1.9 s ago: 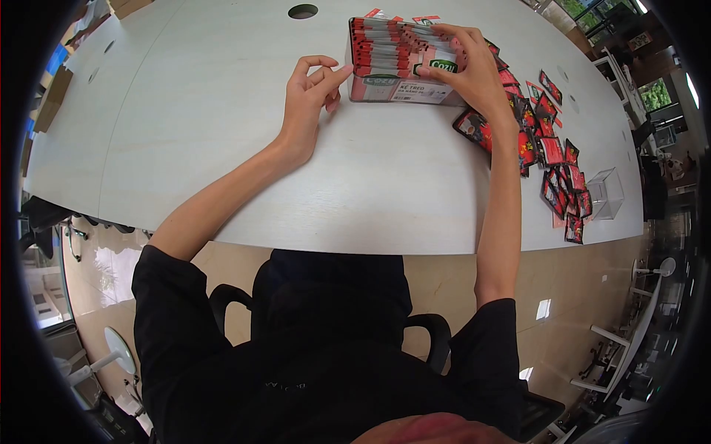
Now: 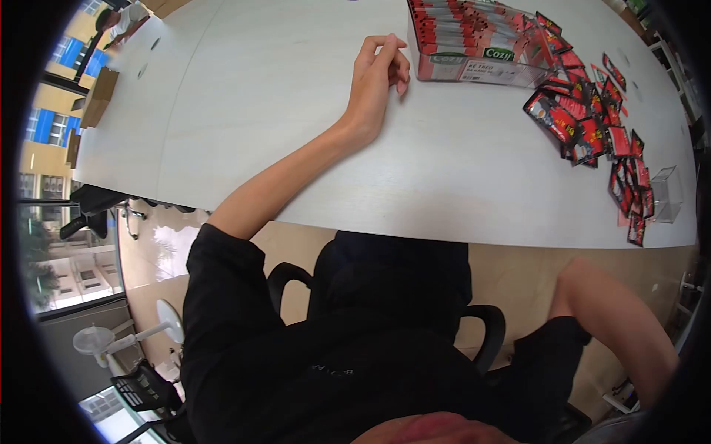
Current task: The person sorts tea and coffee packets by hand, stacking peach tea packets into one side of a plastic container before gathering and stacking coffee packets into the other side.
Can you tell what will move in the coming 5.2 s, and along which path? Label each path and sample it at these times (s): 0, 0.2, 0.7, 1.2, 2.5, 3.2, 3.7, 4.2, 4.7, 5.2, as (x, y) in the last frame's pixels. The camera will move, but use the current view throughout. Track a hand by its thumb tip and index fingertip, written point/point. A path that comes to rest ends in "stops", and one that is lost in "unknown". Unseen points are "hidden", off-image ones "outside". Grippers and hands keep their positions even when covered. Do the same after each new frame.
left hand: (392, 36)/(404, 50) (394, 38)/(407, 51) (394, 37)/(407, 50) (394, 40)/(407, 50) (392, 35)/(405, 48) (396, 39)/(408, 48) (395, 37)/(409, 48) (398, 37)/(410, 48) (397, 38)/(410, 46) (408, 47)/(404, 51)

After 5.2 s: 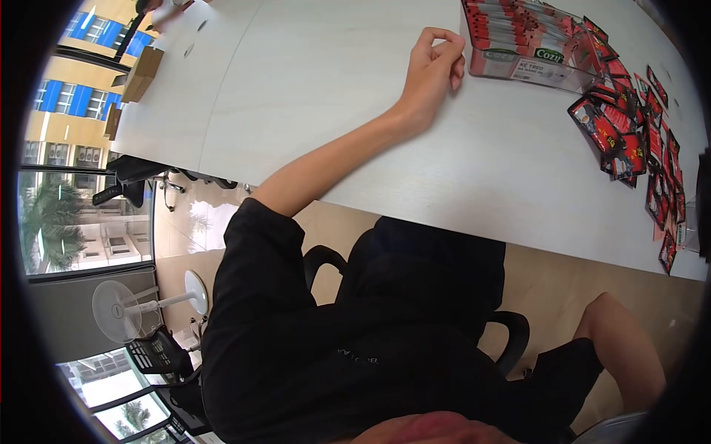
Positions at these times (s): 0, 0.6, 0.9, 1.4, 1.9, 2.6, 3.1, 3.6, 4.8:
pink Cozy peach tea packet: (680, 235) (680, 235) (680, 235) (680, 235) (680, 235) (680, 235) (681, 232) (681, 230) (511, 124)
left hand: (462, 41)/(457, 45) (464, 40)/(462, 47) (461, 39)/(457, 43) (461, 38)/(456, 42) (459, 39)/(456, 42) (456, 39)/(459, 44) (459, 40)/(461, 43) (447, 32)/(450, 37) (516, 141)/(515, 124)

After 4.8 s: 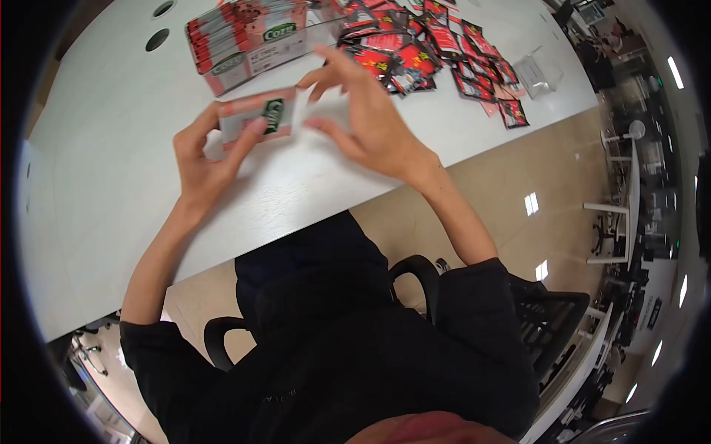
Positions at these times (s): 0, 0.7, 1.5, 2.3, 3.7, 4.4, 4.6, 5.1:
pink Cozy peach tea packet: (258, 118) (252, 102) (266, 106) (227, 122) (247, 128) (238, 89) (236, 95) hidden
pink Cozy peach tea packet: hidden (511, 91) (436, 27) (256, 95) (259, 73) (268, 99) (258, 103) (272, 104)
pink Cozy peach tea packet: hidden hidden hidden hidden (278, 98) (292, 113) (292, 113) (271, 134)
left hand: (265, 131)/(256, 117) (255, 112)/(244, 99) (270, 121)/(255, 91) (271, 124)/(258, 77) (240, 91)/(260, 80) (232, 87)/(232, 72) (259, 104)/(254, 74) (251, 100)/(269, 96)
right hand: (318, 114)/(323, 49) (505, 88)/(520, 78) (464, 39)/(450, 23) (265, 70)/(251, 55) (280, 54)/(256, 24) (282, 87)/(270, 81) (275, 87)/(261, 77) (265, 62)/(268, 49)

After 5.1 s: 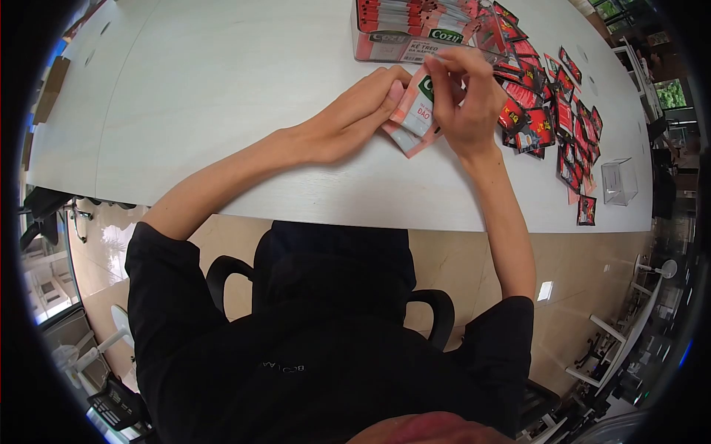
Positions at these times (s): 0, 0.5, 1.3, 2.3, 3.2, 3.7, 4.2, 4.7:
pink Cozy peach tea packet: (418, 104) (416, 99) (407, 76) hidden hidden hidden hidden hidden
pink Cozy peach tea packet: (411, 135) (415, 138) (407, 99) (417, 87) (418, 93) (421, 96) (413, 77) (485, 18)
left hand: (402, 89)/(412, 93) (412, 138)/(401, 80) (397, 93)/(378, 41) (410, 99)/(421, 79) (386, 88)/(395, 65) (403, 100)/(406, 78) (386, 76)/(395, 58) (465, 6)/outside
right hand: (428, 60)/(444, 53) (424, 65)/(439, 47) (412, 96)/(428, 64) (421, 91)/(448, 46) (437, 75)/(424, 63) (424, 80)/(426, 58) (436, 82)/(441, 68) (515, 20)/(518, 11)

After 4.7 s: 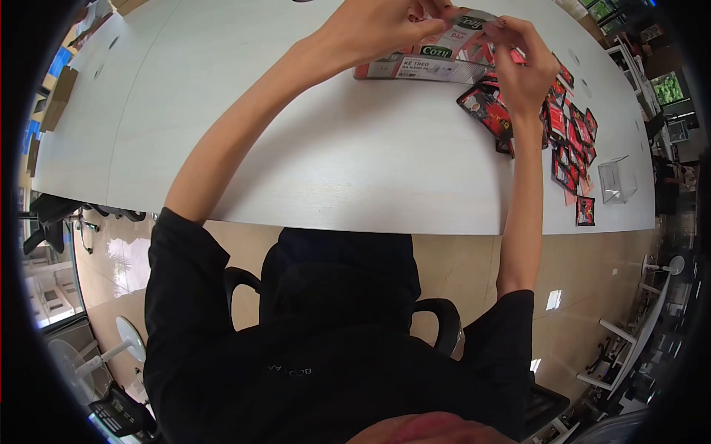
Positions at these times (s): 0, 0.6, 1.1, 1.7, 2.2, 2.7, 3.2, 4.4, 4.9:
pink Cozy peach tea packet: (463, 32) (464, 34) (455, 41) (457, 42) (454, 47) (442, 42) (439, 46) (441, 47) (431, 39)
left hand: (446, 22)/(442, 15) (445, 18)/(438, 10) (437, 25)/(437, 18) (441, 26)/(442, 13) (436, 35)/(435, 25) (426, 31)/(413, 25) (417, 39)/(411, 29) (375, 71)/(349, 2) (370, 72)/(343, 18)
right hand: (496, 31)/(498, 21) (489, 37)/(495, 22) (478, 43)/(481, 26) (485, 47)/(487, 31) (475, 49)/(474, 33) (463, 46)/(459, 28) (454, 46)/(451, 36) (478, 44)/(476, 41) (453, 39)/(446, 22)

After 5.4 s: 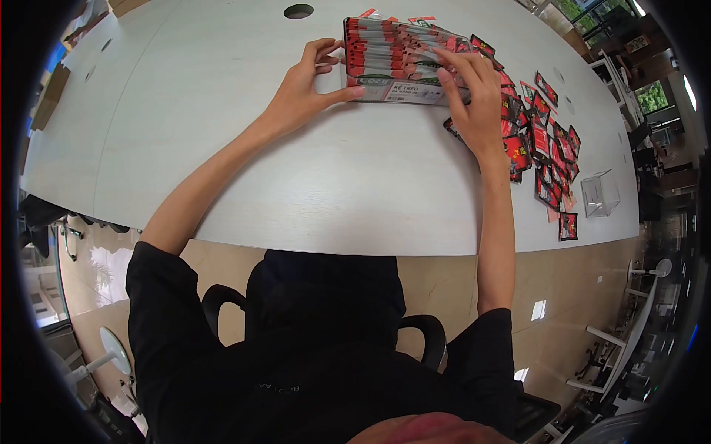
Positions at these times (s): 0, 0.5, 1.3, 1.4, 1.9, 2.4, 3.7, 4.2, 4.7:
left hand: (361, 93)/(335, 42) (350, 79)/(345, 40) stops
right hand: (442, 71)/(437, 58) (413, 80)/(427, 65) (417, 83)/(428, 58) (452, 61)/(460, 43) (458, 72)/(464, 53) (450, 71)/(445, 62) (463, 44)/(450, 56) (448, 70)/(453, 65) (452, 70)/(453, 68)

